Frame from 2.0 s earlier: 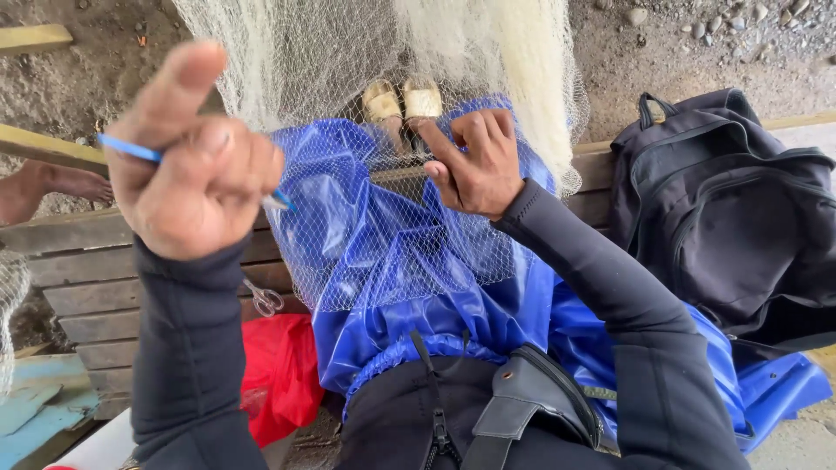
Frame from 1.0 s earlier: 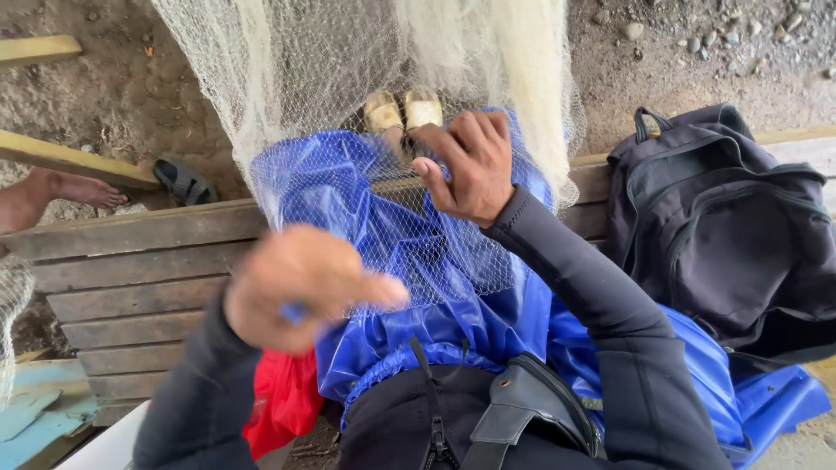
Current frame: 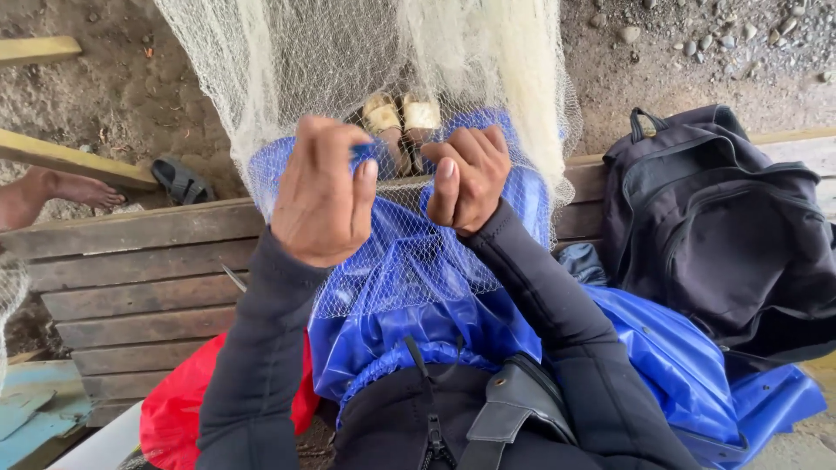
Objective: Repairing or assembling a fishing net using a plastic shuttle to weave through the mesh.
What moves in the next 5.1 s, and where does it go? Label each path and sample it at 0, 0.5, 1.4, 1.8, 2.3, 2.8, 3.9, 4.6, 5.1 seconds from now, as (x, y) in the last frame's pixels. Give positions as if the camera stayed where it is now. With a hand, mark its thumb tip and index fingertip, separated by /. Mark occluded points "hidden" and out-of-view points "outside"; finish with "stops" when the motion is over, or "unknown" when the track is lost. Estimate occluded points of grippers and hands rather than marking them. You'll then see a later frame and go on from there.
blue plastic netting shuttle: (358, 155) (392, 148) (396, 151) (396, 150) (396, 153) (399, 152) (410, 146) (409, 137) (409, 103)
white mesh fishing net: (392, 115) (391, 114) (387, 116) (387, 116) (390, 114) (395, 115) (393, 114) (391, 107) (415, 115)
left hand: (364, 161)/(372, 142) (398, 149)/(409, 145) (400, 150)/(411, 149) (401, 149)/(411, 148) (398, 152)/(412, 149) (399, 153)/(412, 151) (421, 168)/(414, 146) (422, 145)/(424, 102) (396, 95)/(411, 87)
right hand: (452, 163)/(425, 165) (442, 170)/(417, 167) (447, 172)/(417, 167) (446, 172)/(418, 167) (449, 172)/(418, 166) (446, 175)/(417, 172) (429, 187)/(409, 171) (428, 163)/(431, 167) (418, 169)/(429, 167)

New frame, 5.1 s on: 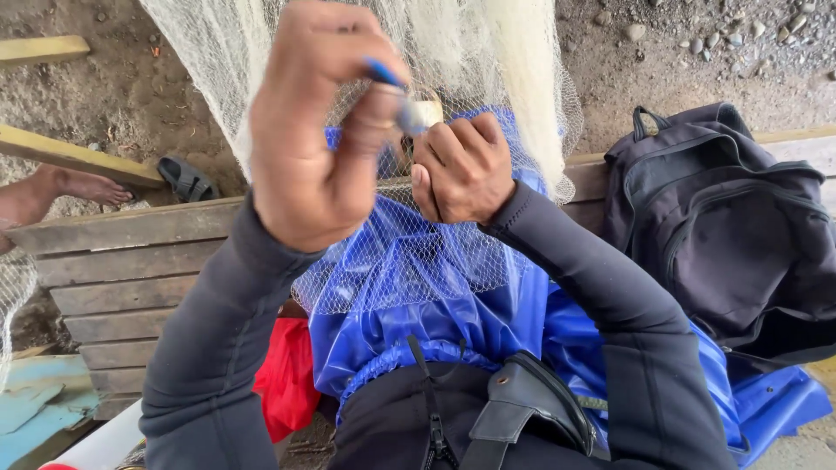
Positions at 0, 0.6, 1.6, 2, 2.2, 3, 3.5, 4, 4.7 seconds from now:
blue plastic netting shuttle: (397, 97) (248, 153) (373, 90) (417, 252) (369, 237) (389, 278) (397, 269) (399, 293) (358, 162)
white mesh fishing net: (411, 111) (393, 114) (408, 108) (392, 110) (389, 113) (388, 111) (394, 113) (389, 109) (392, 117)
left hand: (382, 88)/(400, 81) (233, 149)/(257, 145) (428, 124)/(379, 137) (465, 261)/(411, 218) (401, 273)/(433, 209) (388, 259)/(413, 238) (396, 257)/(417, 231) (406, 279)/(437, 282) (407, 169)/(403, 127)
right hand: (414, 165)/(426, 164) (433, 146)/(447, 141) (429, 151)/(448, 152) (429, 148)/(443, 133) (425, 146)/(437, 131) (426, 156)/(439, 125) (422, 163)/(434, 141) (420, 152)/(436, 119) (442, 173)/(434, 158)

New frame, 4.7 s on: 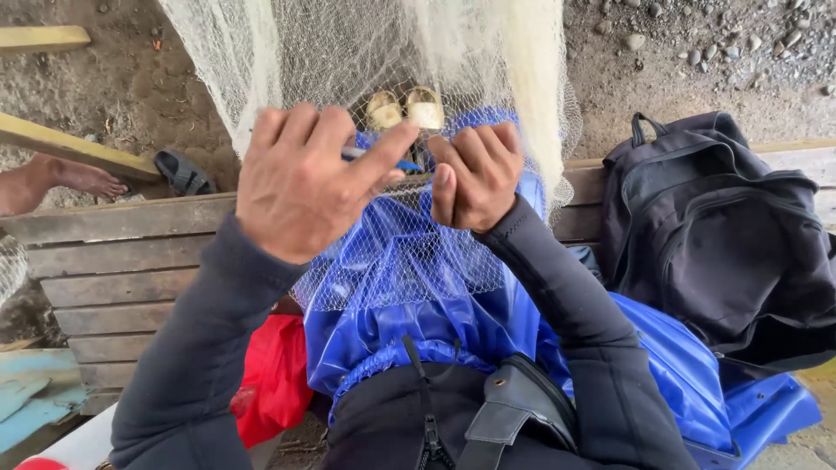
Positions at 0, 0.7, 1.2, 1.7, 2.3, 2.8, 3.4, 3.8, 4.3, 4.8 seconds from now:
blue plastic netting shuttle: (359, 155) (381, 131) (408, 132) (322, 180) (360, 81) (348, 70) (386, 80) (366, 132) (293, 102) (280, 144)
white mesh fishing net: (395, 111) (396, 109) (395, 106) (388, 109) (424, 107) (428, 109) (428, 107) (400, 111) stops
left hand: (408, 163)/(405, 121) (389, 136)/(384, 132) (446, 134)/(444, 122) (309, 185)/(344, 175) (429, 106)/(385, 122) (433, 113)/(396, 120) (429, 134)/(386, 133) (404, 191)/(397, 202) (324, 76)/(370, 85) (320, 149)/(332, 115)
right hand: (443, 169)/(434, 154) (413, 175)/(406, 153) (408, 174)/(419, 166) (411, 158)/(407, 120) (410, 172)/(434, 167) (405, 175)/(436, 175) (410, 171)/(438, 173) (421, 164)/(414, 117) (407, 173)/(397, 127) (407, 172)/(399, 127)

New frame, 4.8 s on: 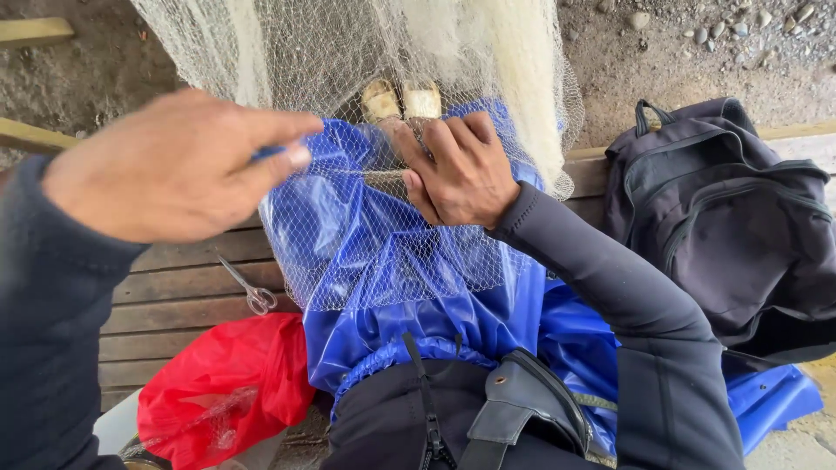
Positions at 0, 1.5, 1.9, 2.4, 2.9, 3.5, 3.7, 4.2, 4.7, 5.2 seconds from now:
blue plastic netting shuttle: (268, 153) (259, 272) (209, 212) (182, 194) (182, 213) (271, 256) (263, 233) (268, 159) (291, 137) (342, 148)
left hand: (309, 158)/(322, 118) (268, 267)/(297, 243) (230, 199)/(250, 127) (200, 165)/(203, 105) (202, 201)/(199, 181) (298, 243)/(310, 229) (283, 237)/(283, 203) (332, 149)/(332, 154) (362, 99)/(344, 130) (397, 167)/(378, 157)
right hand: (403, 174)/(394, 127) (424, 151)/(403, 107) (419, 152)/(411, 117) (407, 161)/(406, 135) (403, 162)/(402, 133) (429, 137)/(413, 115) (394, 169)/(386, 126) (374, 191)/(373, 140) (373, 193)/(371, 141) (380, 202)/(397, 181)

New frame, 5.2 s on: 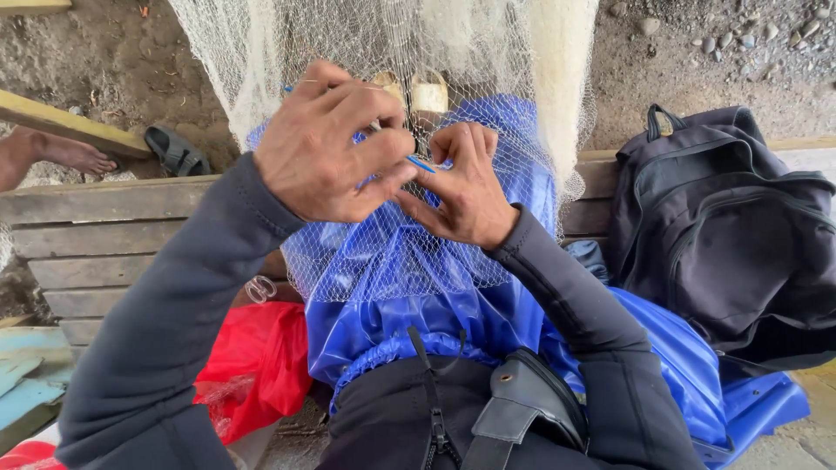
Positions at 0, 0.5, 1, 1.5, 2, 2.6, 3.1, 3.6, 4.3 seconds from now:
blue plastic netting shuttle: (363, 134) (421, 257) (397, 273) (377, 287) (393, 280) (367, 268) (314, 109) (324, 87) (369, 105)
white mesh fishing net: (408, 104) (404, 100) (403, 101) (398, 106) (395, 104) (384, 95) (386, 96) (389, 94) (382, 92)
left hand: (417, 158)/(399, 146) (457, 306)/(460, 313) (384, 230)/(397, 205) (397, 263)/(420, 242) (419, 252)/(433, 227) (384, 246)/(398, 222) (354, 135)/(329, 100) (360, 84)/(364, 96) (407, 141)/(382, 129)
right hand: (394, 193)/(412, 172) (407, 150)/(396, 110) (414, 138)/(402, 100) (410, 140)/(399, 102) (391, 140)/(385, 112) (410, 132)/(364, 109) (414, 137)/(373, 116) (422, 140)/(382, 125) (428, 112)/(423, 157)

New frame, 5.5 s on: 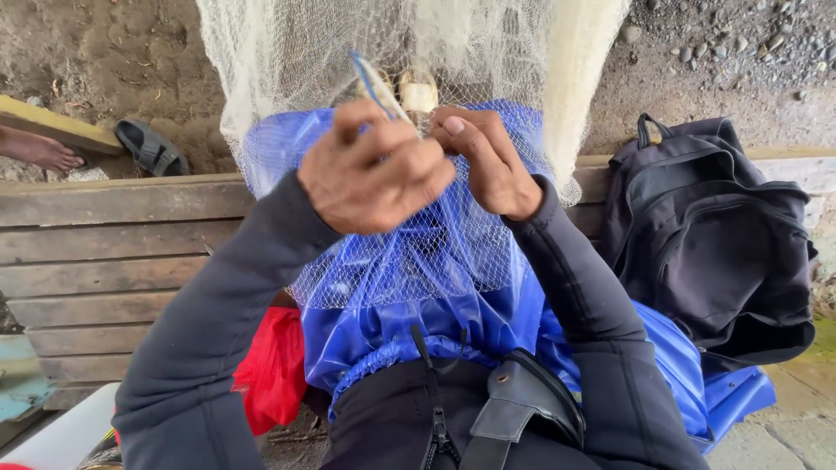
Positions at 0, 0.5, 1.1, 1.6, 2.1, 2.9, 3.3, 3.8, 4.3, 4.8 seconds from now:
blue plastic netting shuttle: (383, 98) (385, 231) (365, 213) (328, 233) (316, 281) hidden hidden (335, 248) (396, 281) (425, 287)
white mesh fishing net: (408, 107) (407, 104) (410, 108) (410, 109) (408, 109) (408, 111) (413, 110) (419, 116) (425, 109) (419, 105)
left hand: (445, 162)/(435, 169) (429, 246)/(475, 233) (400, 189)/(418, 152) (379, 215)/(390, 149) (362, 271)/(377, 232) (369, 288)/(400, 287) (397, 286)/(413, 286) (385, 247)/(398, 241) (415, 261)/(448, 254) (445, 268)/(476, 252)
right hand: (451, 117)/(442, 159) (466, 112)/(418, 137) (440, 130)/(424, 139) (426, 133)/(433, 140) (422, 136)/(432, 134) (422, 137)/(433, 135) (421, 138)/(430, 138) (409, 151)/(428, 155) (419, 131)/(422, 113) (466, 130)/(441, 116)

